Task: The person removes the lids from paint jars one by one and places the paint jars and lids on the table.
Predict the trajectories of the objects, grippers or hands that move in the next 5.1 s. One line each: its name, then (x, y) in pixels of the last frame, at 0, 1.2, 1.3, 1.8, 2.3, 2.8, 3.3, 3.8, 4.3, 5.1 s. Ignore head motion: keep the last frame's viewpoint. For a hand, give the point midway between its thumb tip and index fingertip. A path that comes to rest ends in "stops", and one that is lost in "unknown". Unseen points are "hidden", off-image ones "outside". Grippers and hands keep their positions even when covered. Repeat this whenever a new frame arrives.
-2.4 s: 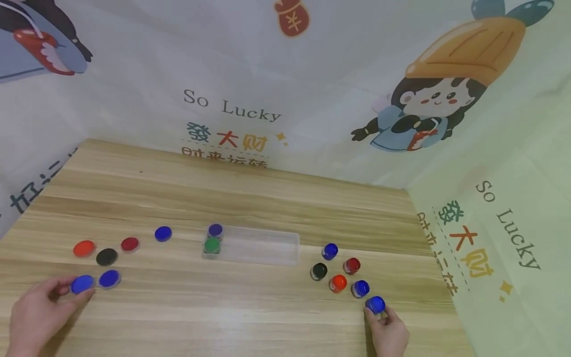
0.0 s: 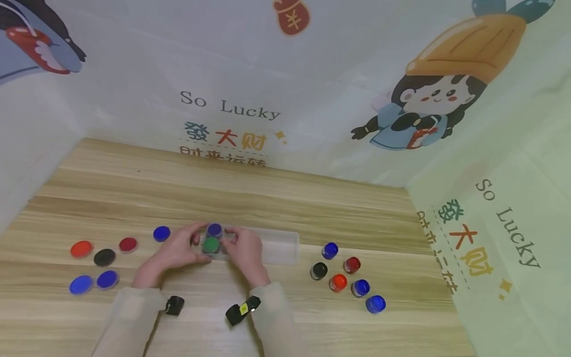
green jar lid: (211, 243) (211, 243) (211, 243) (211, 243) (212, 244) (211, 243) (214, 237) (231, 223) (236, 209) (235, 206)
green paint jar: (211, 250) (211, 250) (211, 250) (211, 250) (211, 251) (211, 250) (214, 244) (230, 230) (235, 218) (236, 215)
left hand: (210, 236) (209, 237) (210, 237) (211, 237) (210, 236) (209, 236) (210, 236) (214, 217) (230, 207) (234, 207)
right hand: (221, 230) (218, 229) (219, 233) (221, 239) (212, 246) (211, 244) (215, 237) (228, 225) (234, 212) (234, 210)

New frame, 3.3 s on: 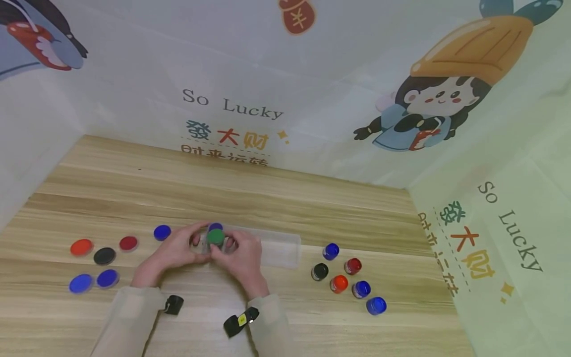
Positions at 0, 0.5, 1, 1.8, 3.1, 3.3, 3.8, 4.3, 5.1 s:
green jar lid: (215, 236) (232, 222) (238, 209) (238, 206) (241, 201) (242, 202) stops
green paint jar: (215, 243) (231, 230) (237, 218) (238, 215) (241, 210) (242, 211) stops
left hand: (211, 235) (215, 216) (232, 206) (236, 207) stops
right hand: (216, 236) (230, 225) (236, 212) stops

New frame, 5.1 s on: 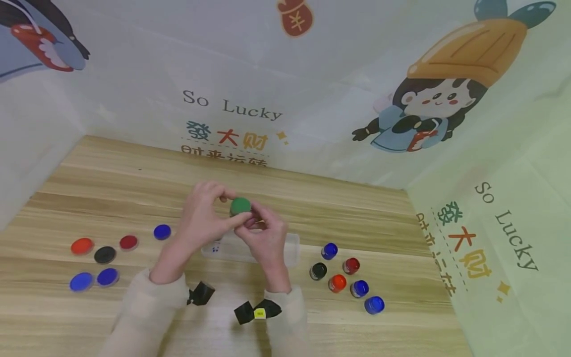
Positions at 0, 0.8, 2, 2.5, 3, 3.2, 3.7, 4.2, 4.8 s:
green jar lid: (241, 206) (239, 207) (239, 210) (237, 210) (236, 210) (237, 211) (237, 212) (239, 210) (220, 201)
green paint jar: (240, 214) (239, 216) (239, 219) (237, 219) (237, 219) (238, 219) (238, 220) (238, 218) (255, 215)
left hand: (239, 205) (238, 204) (237, 209) (237, 209) (237, 209) (236, 211) (237, 212) (240, 211) (223, 203)
right hand: (237, 210) (236, 211) (237, 214) (235, 214) (235, 215) (235, 215) (234, 217) (235, 216) (250, 215)

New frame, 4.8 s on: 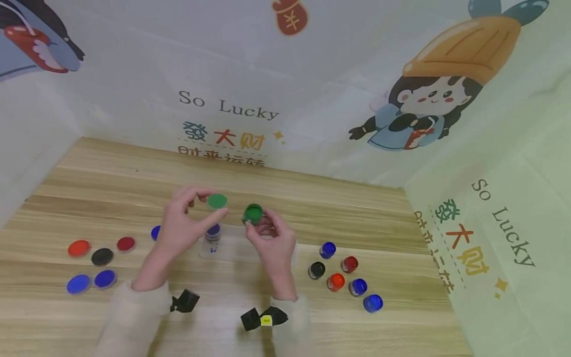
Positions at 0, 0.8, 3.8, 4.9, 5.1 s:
green jar lid: (217, 201) (128, 218) (48, 302) stops
green paint jar: (252, 215) (322, 245) (343, 305) stops
left hand: (220, 203) (139, 215) (50, 291) (196, 232) (203, 233)
right hand: (248, 215) (312, 241) (335, 290) (257, 237) (244, 233)

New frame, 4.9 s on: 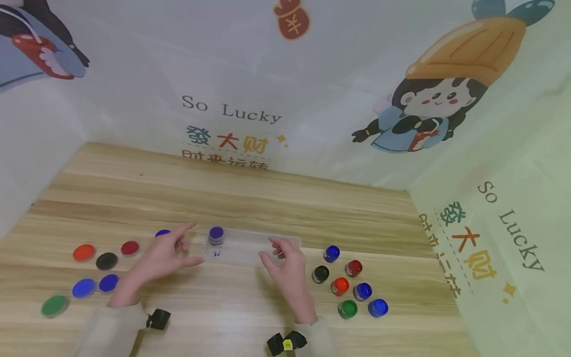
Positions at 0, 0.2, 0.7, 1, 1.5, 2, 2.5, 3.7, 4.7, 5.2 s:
purple jar lid: (216, 232) (216, 232) (216, 232) (216, 232) (216, 233) (217, 232) (219, 230) (255, 213) (251, 208) (246, 212)
purple paint jar: (216, 238) (216, 238) (216, 238) (216, 238) (216, 240) (217, 239) (219, 237) (252, 220) (250, 217) (246, 221)
left hand: (199, 236) (206, 236) (211, 237) (212, 238) (212, 238) (212, 238) (211, 238) (226, 220) (248, 209) (246, 215)
right hand: (260, 241) (248, 236) (225, 235) (219, 238) (216, 240) (216, 238) (218, 233) (247, 221) (247, 217) (242, 221)

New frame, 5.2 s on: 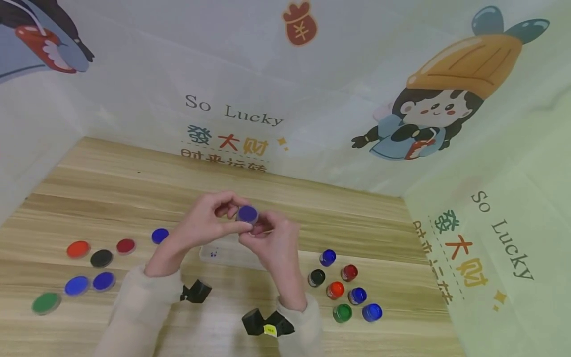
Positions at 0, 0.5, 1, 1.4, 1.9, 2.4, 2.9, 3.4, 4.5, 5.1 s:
purple jar lid: (247, 213) (245, 217) (243, 218) (242, 218) (242, 219) (240, 219) (240, 220) (239, 221) (239, 219) (227, 211)
left hand: (247, 216) (243, 216) (242, 218) (241, 217) (241, 219) (241, 221) (238, 221) (239, 220) (240, 222) (231, 213)

